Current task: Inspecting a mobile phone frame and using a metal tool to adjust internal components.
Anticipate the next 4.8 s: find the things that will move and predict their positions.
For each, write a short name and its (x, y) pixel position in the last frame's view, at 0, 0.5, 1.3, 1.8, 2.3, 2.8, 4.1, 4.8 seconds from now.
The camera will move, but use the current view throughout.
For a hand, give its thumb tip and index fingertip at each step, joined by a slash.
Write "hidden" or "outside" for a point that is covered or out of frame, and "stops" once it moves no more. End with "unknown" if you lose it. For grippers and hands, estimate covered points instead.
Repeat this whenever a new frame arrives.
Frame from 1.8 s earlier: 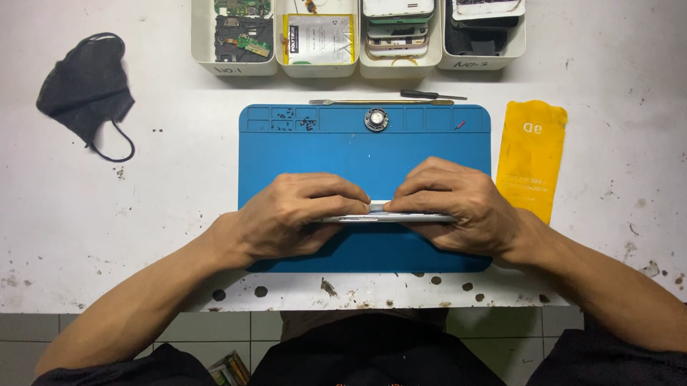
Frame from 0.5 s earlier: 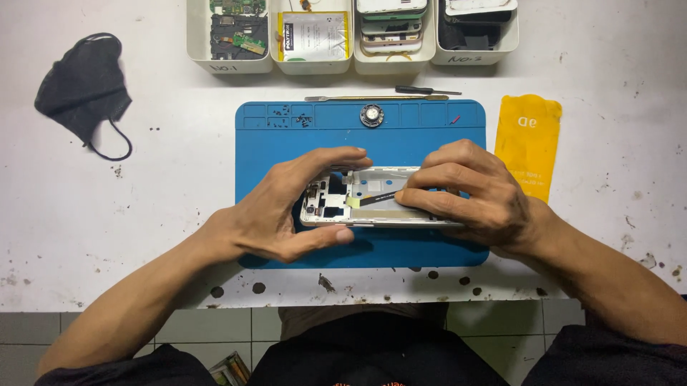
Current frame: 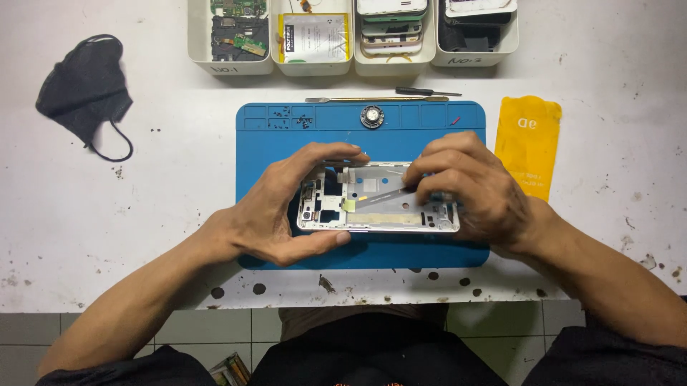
left hand: (345, 239)/(355, 153) (349, 234)/(356, 154) (348, 234)/(353, 158) (351, 232)/(354, 160) (341, 196)/(356, 197) (345, 209)/(363, 210) (354, 236)/(354, 136) (355, 235)/(354, 134)
right hand: (412, 210)/(419, 196) (394, 253)/(385, 190) (420, 225)/(395, 169) (417, 173)/(406, 124) (408, 191)/(403, 186) (414, 209)/(389, 200) (388, 270)/(366, 206) (389, 286)/(353, 223)

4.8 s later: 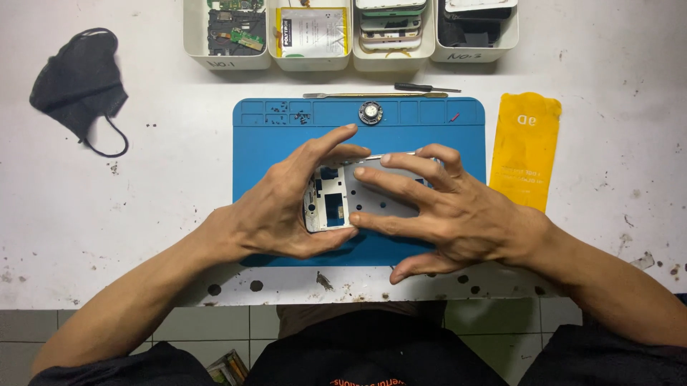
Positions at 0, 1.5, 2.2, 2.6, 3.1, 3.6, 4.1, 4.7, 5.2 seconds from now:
white phone frame: (374, 193) (373, 187) (392, 161) (395, 145) (380, 169) (356, 175) (384, 159) (385, 165) (386, 168)
left hand: (353, 232)/(352, 130) (351, 225)/(348, 131) (333, 203)/(298, 97) (328, 184)/(284, 93) (328, 211)/(314, 115) (340, 215)/(329, 136) (316, 204)/(291, 109) (307, 203)/(290, 101) (309, 206)/(292, 105)
right hand: (387, 283)/(351, 220) (436, 122)/(438, 108) (432, 205)/(443, 118) (429, 197)/(449, 109) (419, 217)/(428, 128) (408, 219)/(408, 130) (440, 207)/(441, 109) (466, 211)/(440, 126) (476, 138)/(442, 134)

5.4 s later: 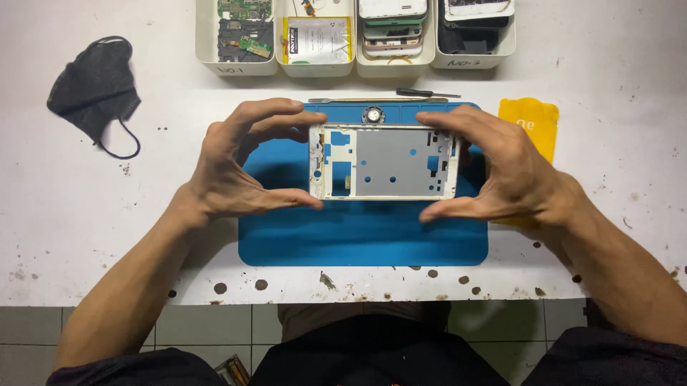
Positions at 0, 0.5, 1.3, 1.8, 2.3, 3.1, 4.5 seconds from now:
white phone frame: (383, 163) (394, 189) (395, 172) (374, 180) (367, 188) (398, 163) (400, 142)
left hand: (315, 211)/(297, 107) (306, 201)/(304, 105) (307, 169)/(316, 114) (343, 214)/(345, 138) (363, 221)/(357, 149) (330, 202)/(317, 118) (321, 157)/(318, 148)
right hand: (426, 223)/(424, 119) (438, 225)/(430, 140) (429, 208)/(439, 128) (399, 215)/(414, 141) (389, 220)/(398, 152) (420, 204)/(438, 122) (425, 189)/(433, 121)

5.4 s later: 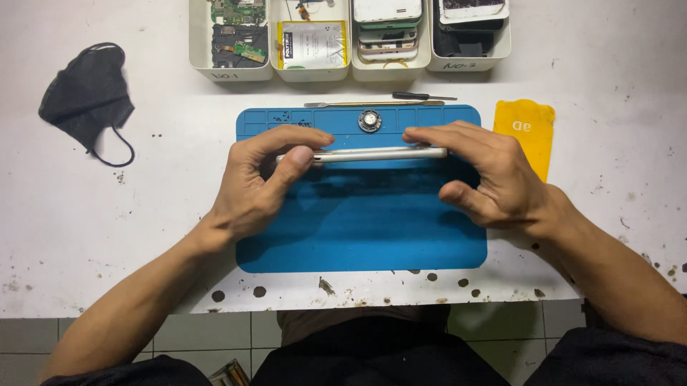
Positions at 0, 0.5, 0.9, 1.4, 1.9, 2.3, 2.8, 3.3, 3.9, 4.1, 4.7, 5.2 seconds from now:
white phone frame: (363, 154) (365, 181) (366, 161) (363, 160) (360, 154) (362, 162) (379, 183) (375, 186) (377, 188) (377, 186) (378, 193) (372, 183)
left hand: (307, 151)/(329, 141) (332, 172)/(353, 171) (302, 148)/(329, 150) (285, 131)/(331, 136) (330, 191)/(322, 118) (335, 202)/(325, 126) (352, 220)/(347, 145) (354, 225)/(347, 149) (351, 228)/(346, 152) (350, 228)/(346, 149) (355, 231)/(349, 156) (347, 225)/(340, 148)
right hand: (444, 195)/(415, 134) (401, 217)/(382, 182) (433, 175)/(434, 153) (428, 166)/(436, 154) (429, 162)/(427, 148) (422, 170)/(421, 113) (410, 167)/(414, 148) (387, 248)/(375, 164) (386, 221)/(370, 204) (394, 215)/(372, 211) (390, 251)/(378, 168) (449, 142)/(447, 129)

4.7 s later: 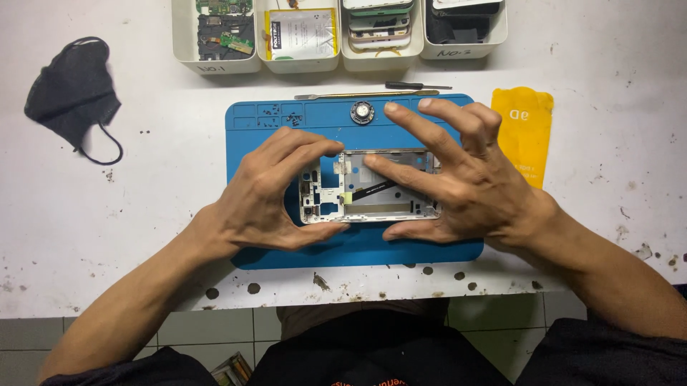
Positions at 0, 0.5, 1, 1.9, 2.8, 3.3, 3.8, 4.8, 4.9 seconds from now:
white phone frame: (370, 187) (364, 176) (366, 188) (375, 160) (375, 159) (370, 185) (362, 188) (358, 195) (357, 195)
left hand: (347, 226)/(340, 149) (339, 220)/(330, 141) (331, 228)/(329, 142) (336, 205)/(308, 112) (293, 139)/(298, 104) (263, 119)/(279, 148) (349, 224)/(339, 136) (336, 235)/(326, 136) (335, 237)/(325, 139)
right hand: (384, 245)/(370, 161) (442, 132)/(440, 120) (451, 231)/(420, 150) (410, 206)/(419, 122) (410, 205)/(418, 120) (408, 219)/(407, 137) (385, 223)/(390, 139) (441, 206)/(419, 151) (438, 175)/(416, 151)

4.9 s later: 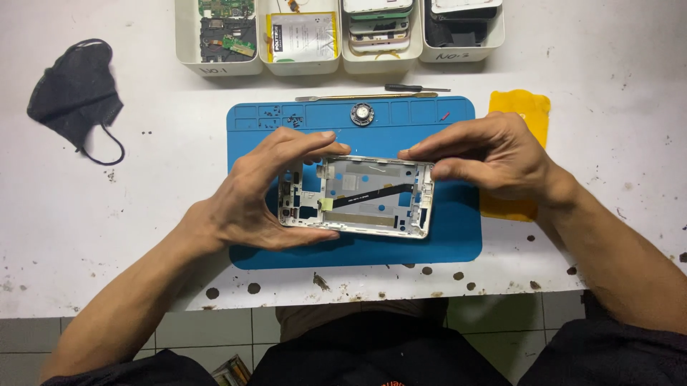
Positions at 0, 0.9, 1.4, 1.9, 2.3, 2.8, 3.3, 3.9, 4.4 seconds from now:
white phone frame: (356, 195) (357, 177) (374, 158) (377, 130) (385, 114) (382, 140) (362, 170) (361, 173) (351, 172)
left hand: (334, 237)/(325, 139) (332, 223)/(313, 118) (297, 213)/(282, 99) (301, 182)/(272, 84) (301, 151)/(283, 130) (305, 182)/(300, 96) (278, 152)/(304, 127) (273, 147)/(280, 142) (334, 214)/(322, 125)
right hand: (436, 175)/(415, 152) (409, 217)/(401, 134) (433, 196)/(424, 107) (428, 182)/(436, 89) (436, 169)/(441, 77) (443, 185)/(430, 92) (424, 211)/(414, 118) (413, 214)/(406, 125) (401, 218)/(396, 128)

